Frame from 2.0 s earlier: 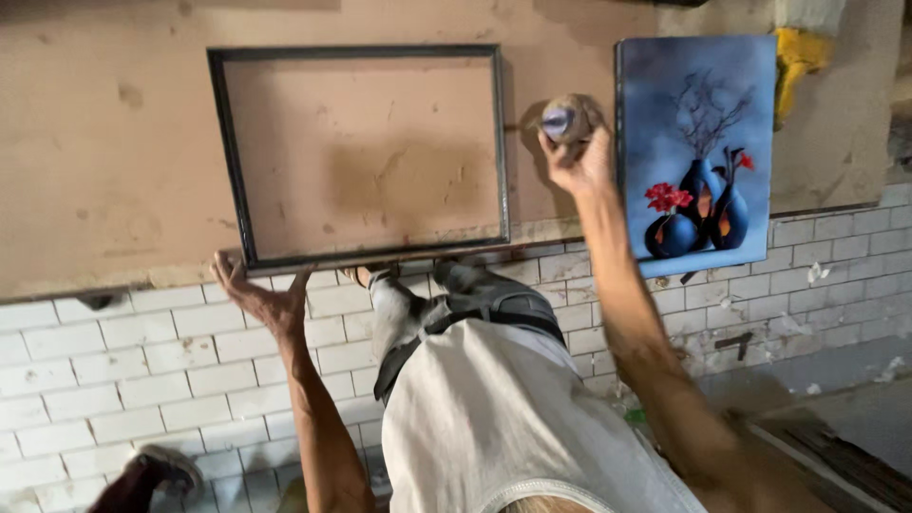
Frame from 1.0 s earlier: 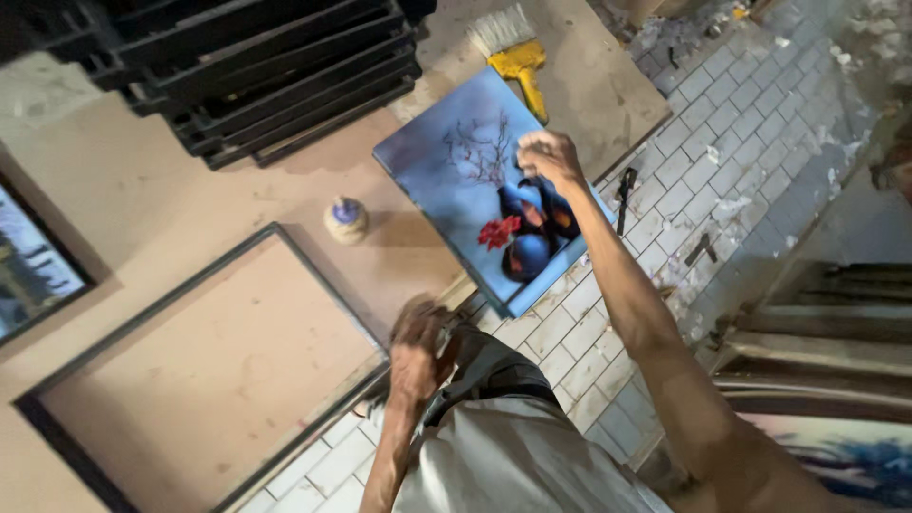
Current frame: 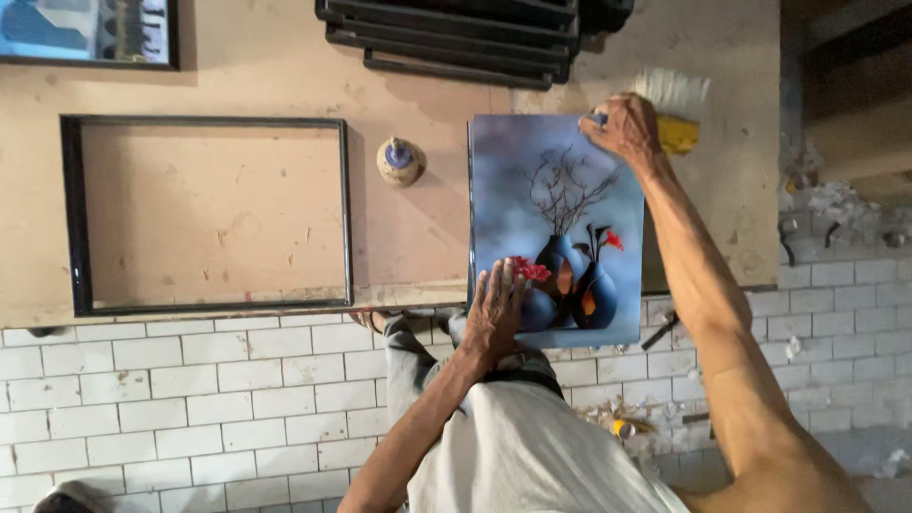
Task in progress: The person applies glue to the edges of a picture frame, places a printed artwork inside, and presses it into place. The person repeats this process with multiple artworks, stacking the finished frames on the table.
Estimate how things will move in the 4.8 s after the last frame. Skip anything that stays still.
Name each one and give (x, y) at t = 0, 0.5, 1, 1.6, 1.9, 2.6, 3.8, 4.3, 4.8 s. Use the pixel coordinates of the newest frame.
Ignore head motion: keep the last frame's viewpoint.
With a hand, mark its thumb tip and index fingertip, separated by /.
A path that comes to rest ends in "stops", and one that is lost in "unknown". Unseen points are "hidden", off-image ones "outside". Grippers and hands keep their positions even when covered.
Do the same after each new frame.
black rectangular picture frame: (208, 214) (208, 214) (208, 214) (208, 214) (208, 214) (203, 219) (177, 214) (157, 209) (181, 220)
blue vases print: (557, 228) (606, 229) (502, 201) (203, 268) (202, 225) (201, 219) (175, 214) (158, 209) (182, 220)
left hand: (519, 330)/(518, 273) (503, 345)/(498, 312) (279, 288)/(288, 255) (98, 302)/(86, 273) (118, 250)/(97, 220) (164, 246)/(121, 203) (174, 319)/(106, 255) (134, 252)/(47, 204) (160, 133)/(134, 119)
right hand: (566, 118)/(590, 115) (656, 126)/(667, 122) (643, 149)/(650, 145) (380, 291)/(399, 263) (361, 258)/(380, 235) (364, 259)/(373, 226) (319, 178)/(345, 117) (345, 229)/(391, 188) (362, 289)/(368, 292)

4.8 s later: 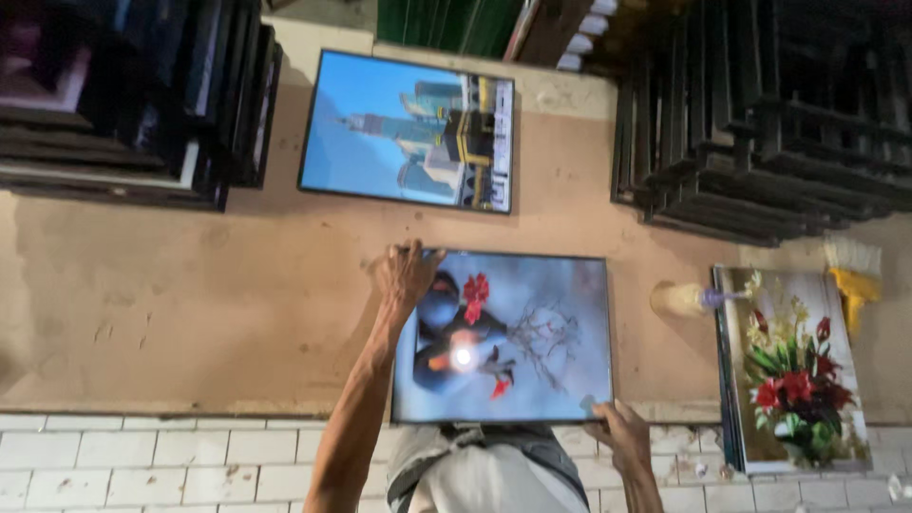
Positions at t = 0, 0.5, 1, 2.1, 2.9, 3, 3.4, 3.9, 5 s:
glue bottle with purple nozzle: (684, 299) (684, 299) (684, 299) (684, 299) (684, 299) (684, 299) (710, 317) outside (524, 379)
black rectangular picture frame: (503, 336) (459, 218) (411, 137) (418, 125) (440, 141) stops
blue vases print: (503, 336) (458, 217) (409, 134) (417, 124) (440, 141) stops
black rectangular picture frame: hidden hidden hidden hidden outside outside outside (617, 309) (540, 350)
left hand: (442, 256)/(420, 244) (344, 244)/(324, 248) (352, 236)/(335, 239) (336, 214)/(334, 200) (756, 145)/(772, 125) (792, 115)/(821, 90) (776, 110)/(798, 90) (514, 437)/(536, 426) (496, 435)/(456, 411)
right hand: (599, 403)/(595, 405) (577, 196)/(599, 178) (481, 84)/(490, 71) (487, 243)/(482, 246) (691, 317)/(648, 296) (700, 302)/(652, 282) (705, 312)/(692, 293) outside (532, 390)/(520, 354)

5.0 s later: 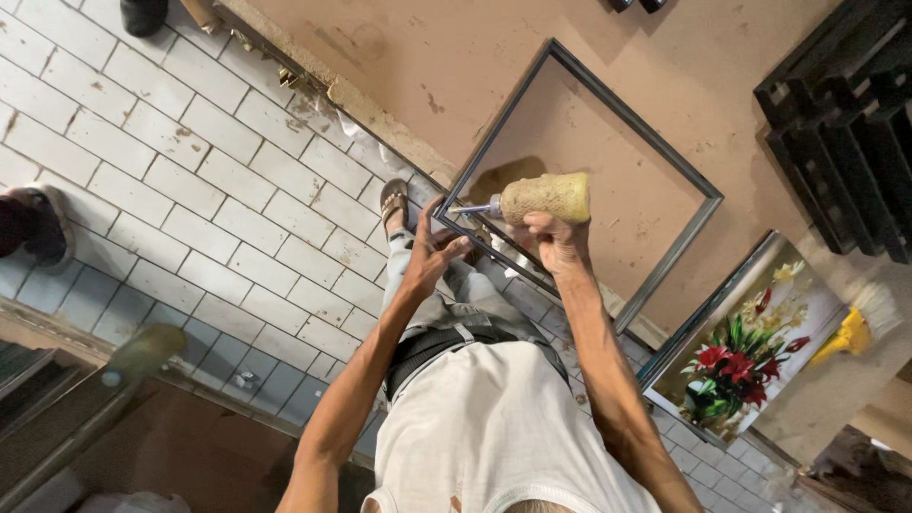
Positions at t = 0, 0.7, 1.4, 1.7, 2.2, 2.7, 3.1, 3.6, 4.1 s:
glue bottle with purple nozzle: (542, 200) (537, 202) (632, 70) (607, 89) (745, 219) (675, 241) (614, 366) (605, 266) (521, 181)
black rectangular picture frame: (577, 185) (579, 186) (578, 190) (578, 188) (582, 199) (574, 203) (572, 198) (587, 203) (597, 197)
left hand: (468, 239)/(443, 196) (468, 239)/(467, 224) (460, 241)/(457, 237) (458, 241)/(454, 232) (441, 238)/(441, 221) (433, 238)/(432, 223) (432, 240)/(430, 226) (442, 235)/(445, 217) (404, 207)/(462, 208)
right hand: (535, 221)/(546, 183) (522, 222)/(541, 184) (603, 86)/(624, 65) (577, 98)/(622, 56) (705, 216)/(747, 205) (635, 238)/(677, 217) (579, 371)/(611, 340) (579, 286)/(595, 250) (496, 200)/(502, 171)

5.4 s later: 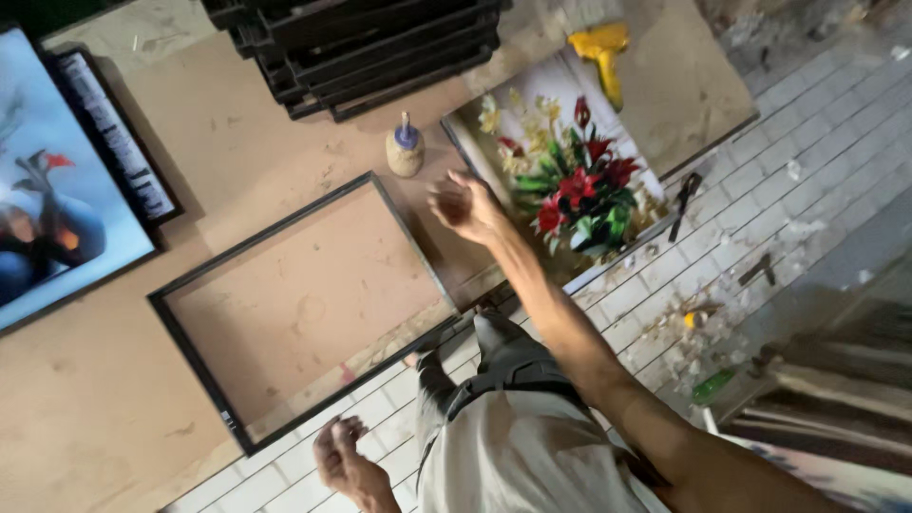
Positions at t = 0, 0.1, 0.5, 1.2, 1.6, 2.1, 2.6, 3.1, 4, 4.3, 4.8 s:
left hand: (337, 427)/(337, 421) (393, 384)/(389, 379) (577, 292)/(569, 251) (588, 284)/(554, 236) (587, 283)/(546, 237) (591, 276)/(546, 231) (569, 269)/(543, 222) (573, 266)/(552, 226) (579, 268)/(556, 230) stops
right hand: (447, 160)/(427, 175) (484, 156)/(478, 155) (571, 47)/(570, 29) (532, 64)/(539, 52) (530, 53)/(543, 46) (451, 101)/(452, 86) (406, 108)/(411, 102) (414, 113)/(424, 109) (422, 106)/(426, 98) (423, 108)/(431, 106) (428, 114)/(433, 110)

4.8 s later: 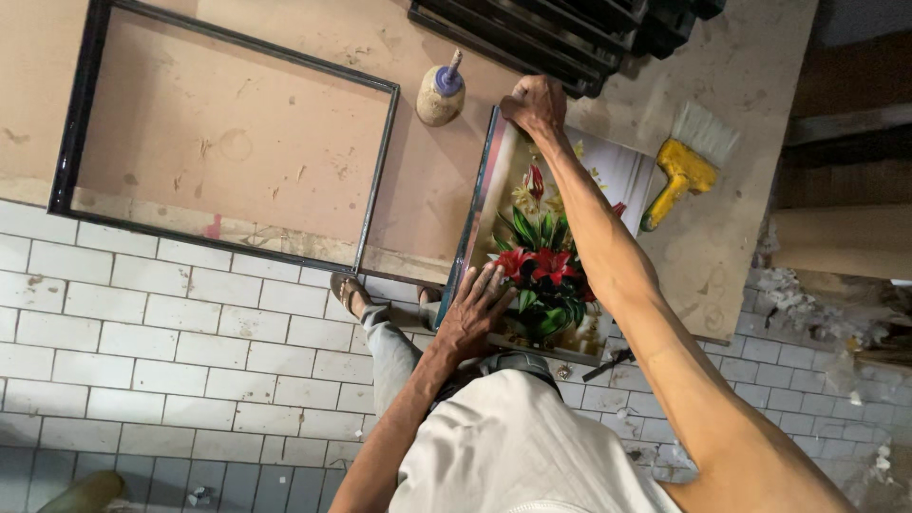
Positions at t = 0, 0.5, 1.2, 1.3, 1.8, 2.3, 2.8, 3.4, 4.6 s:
red lily bouquet print: (556, 242) (553, 240) (549, 245) (548, 244) (547, 252) (547, 251) (554, 252) (576, 244) (261, 199)
left hand: (501, 327)/(512, 287) (498, 329)/(512, 287) (505, 314)/(518, 267) (521, 298)/(530, 249) (542, 293)/(552, 242) (544, 295)/(556, 243) (543, 286)/(553, 239) (509, 205)/(509, 209) (75, 242)/(69, 225)
right hand: (500, 96)/(506, 97) (504, 95)/(502, 97) (650, 166)/(658, 164) (651, 162)/(661, 166) (660, 145)/(683, 165) (665, 149)/(684, 165) (663, 142)/(667, 152) (727, 150)/(738, 147) (397, 267)/(419, 249)

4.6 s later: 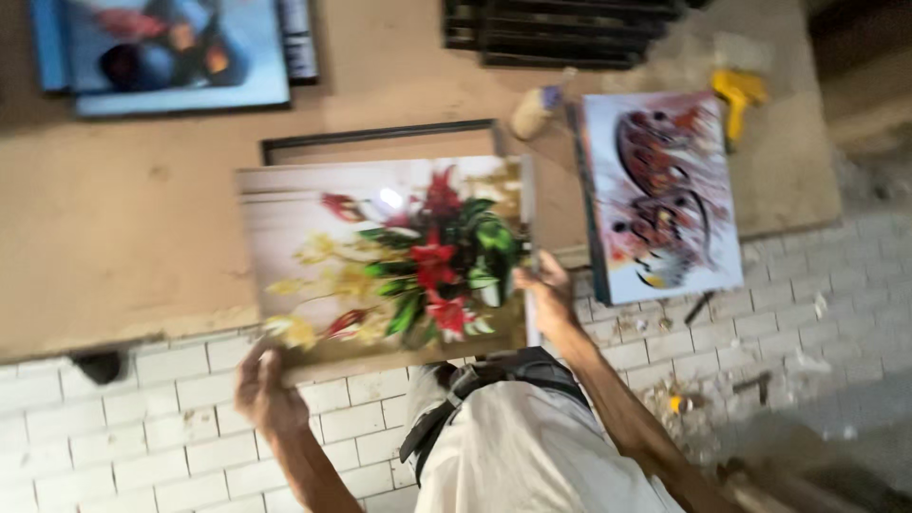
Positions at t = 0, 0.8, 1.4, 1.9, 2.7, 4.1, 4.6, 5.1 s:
black rectangular picture frame: (392, 221) (392, 221) (380, 219) (381, 222) (382, 218) outside outside outside
red lily bouquet print: (392, 264) (395, 216) (390, 221) (389, 221) (388, 221) outside outside outside
left hand: (273, 355)/(262, 344) (302, 287)/(273, 277) (306, 300)/(272, 287) (317, 312)/(280, 297) (417, 303)/(386, 247) outside/(42, 6) (24, 40)/(39, 45) (24, 39)/(39, 39)
right hand: (517, 276)/(525, 254) (500, 230)/(511, 202) (504, 229)/(512, 202) (498, 260)/(514, 206) (435, 191)/(433, 119) (296, 9)/(309, 3) (341, 101)/(341, 81) (345, 102)/(337, 76)

